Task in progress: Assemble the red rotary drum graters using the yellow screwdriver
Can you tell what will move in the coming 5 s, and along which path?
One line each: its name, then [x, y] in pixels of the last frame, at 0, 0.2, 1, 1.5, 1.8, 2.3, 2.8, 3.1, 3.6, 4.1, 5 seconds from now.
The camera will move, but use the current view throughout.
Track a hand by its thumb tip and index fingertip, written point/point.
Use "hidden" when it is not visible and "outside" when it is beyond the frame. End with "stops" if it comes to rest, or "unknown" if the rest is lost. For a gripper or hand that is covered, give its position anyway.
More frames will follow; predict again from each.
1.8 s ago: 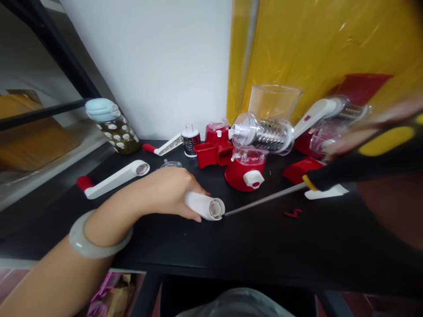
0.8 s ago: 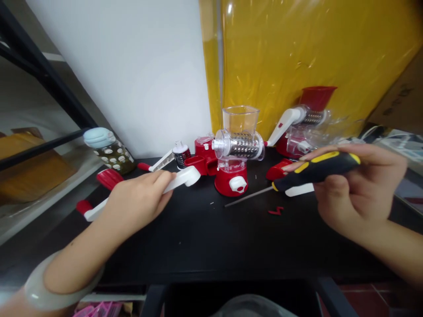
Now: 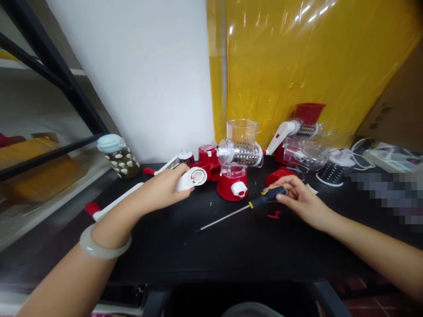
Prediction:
yellow and black screwdriver: [252, 204] [246, 212] [231, 206] stops
small silver screw: [211, 204] [211, 204] [211, 204] hidden hidden hidden hidden hidden hidden hidden [202, 179]
left hand: [190, 190]/[190, 181] [189, 189]/[193, 179] [191, 192]/[200, 172] [191, 191]/[199, 171] [190, 184]/[193, 165] [193, 179]/[188, 175] [199, 186]/[197, 177] [196, 186]/[193, 174] [196, 185]/[191, 176] stops
right hand: [276, 194]/[277, 185] [269, 209]/[262, 205] [224, 210]/[226, 212] [208, 202]/[206, 204] [206, 204]/[203, 201] [214, 184]/[215, 184] [212, 179]/[215, 179] [209, 178]/[212, 179] [210, 177]/[213, 179] [218, 180]/[216, 183] [206, 180]/[208, 179]

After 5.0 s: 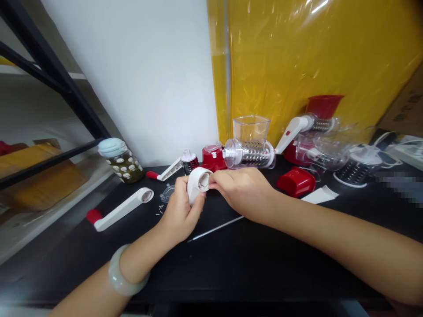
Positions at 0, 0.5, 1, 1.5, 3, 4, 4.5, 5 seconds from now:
white crank handle with red knob: [194, 187] [194, 186] [194, 186] [194, 186] [195, 187] [185, 184] [180, 177] [180, 177]
yellow and black screwdriver: [241, 218] [241, 218] [241, 218] [241, 218] [241, 218] [246, 214] [274, 189] [296, 173]
left hand: [203, 194]/[196, 183] [204, 191]/[198, 186] [203, 190]/[197, 185] [204, 191]/[198, 187] [205, 194]/[199, 188] [196, 183]/[189, 181] [191, 181]/[185, 177] [191, 184]/[181, 180]
right hand: [213, 185]/[214, 184] [211, 185]/[214, 184] [209, 188]/[214, 183] [210, 186]/[212, 184] [212, 185]/[211, 185] [268, 217]/[261, 206] [291, 193]/[281, 188] [321, 178]/[323, 172]

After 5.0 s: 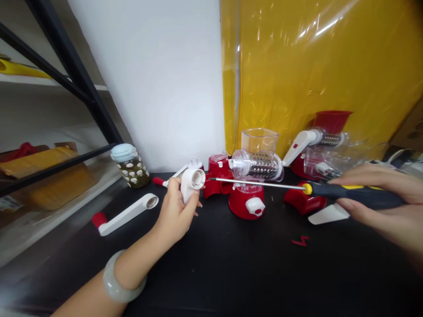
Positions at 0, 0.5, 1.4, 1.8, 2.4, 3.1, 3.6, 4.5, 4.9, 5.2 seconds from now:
yellow and black screwdriver: [309, 188] [294, 194] [293, 196] [292, 195] [293, 195] [292, 196] [289, 195] [272, 198] [272, 192] [273, 189]
left hand: [199, 193]/[189, 189] [198, 195]/[188, 190] [198, 195]/[189, 190] [198, 196]/[189, 191] [198, 195]/[189, 191] [199, 195]/[189, 191] [196, 194]/[187, 189] [191, 189]/[181, 185] stops
right hand: [336, 195]/[337, 189] [320, 201]/[323, 195] [318, 202]/[321, 197] [318, 202]/[320, 196] [320, 203]/[324, 196] [317, 203]/[319, 197] [318, 205]/[316, 194] [300, 216]/[302, 202] [312, 205]/[304, 189] [313, 204]/[304, 186]

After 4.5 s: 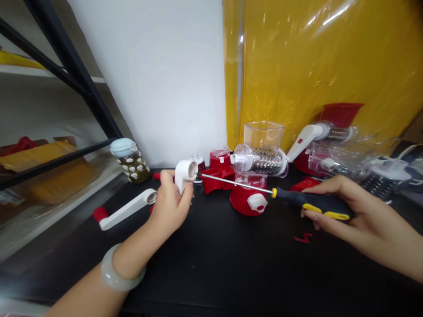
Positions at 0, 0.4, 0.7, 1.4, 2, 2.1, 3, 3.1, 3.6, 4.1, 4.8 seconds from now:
white crank handle with red knob: [182, 177] [182, 177] [182, 177] [188, 180] stops
yellow and black screwdriver: [276, 193] [276, 187] [277, 184] [285, 190] [288, 193] [286, 192] [283, 188] [282, 186] [278, 188] [279, 188] [282, 190]
left hand: [191, 184]/[180, 180] [191, 184]/[182, 180] [192, 185]/[182, 180] [196, 188]/[188, 185] stops
right hand: [306, 212]/[308, 198] [319, 201]/[311, 184] [320, 199]/[310, 181] [335, 197]/[328, 191] [338, 200]/[328, 189] [344, 198]/[323, 187] [324, 203]/[323, 187] [325, 201]/[322, 184] [322, 203]/[323, 185] [323, 204]/[327, 177] [330, 205]/[331, 186]

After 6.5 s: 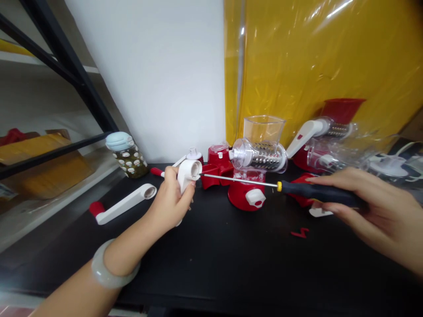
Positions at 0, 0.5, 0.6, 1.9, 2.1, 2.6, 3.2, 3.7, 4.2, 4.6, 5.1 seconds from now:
yellow and black screwdriver: [281, 187] [277, 186] [279, 185] [278, 187] [283, 187] [279, 187] [274, 188] [276, 194] [278, 195] [280, 196] [274, 189]
right hand: [323, 204]/[313, 185] [319, 206]/[324, 179] [321, 204]/[317, 184] [324, 204]/[331, 179] [330, 202]/[324, 183] [332, 205]/[329, 181] [321, 207]/[322, 175] [323, 211]/[315, 198] unknown

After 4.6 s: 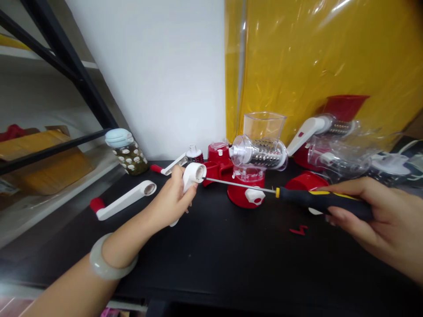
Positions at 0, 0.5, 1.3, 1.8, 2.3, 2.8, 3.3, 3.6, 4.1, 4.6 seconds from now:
yellow and black screwdriver: [279, 193] [273, 186] [269, 191] [273, 188] [272, 187] [266, 184] [269, 191] [268, 188] [270, 194] [268, 194]
right hand: [327, 205]/[324, 197] [319, 210]/[321, 185] [316, 215]/[308, 194] [315, 190]/[314, 197] [314, 208]/[307, 189] [306, 197]/[304, 173] [309, 202]/[305, 193] [313, 197]/[307, 185] [312, 208]/[308, 197] [309, 220]/[304, 197]

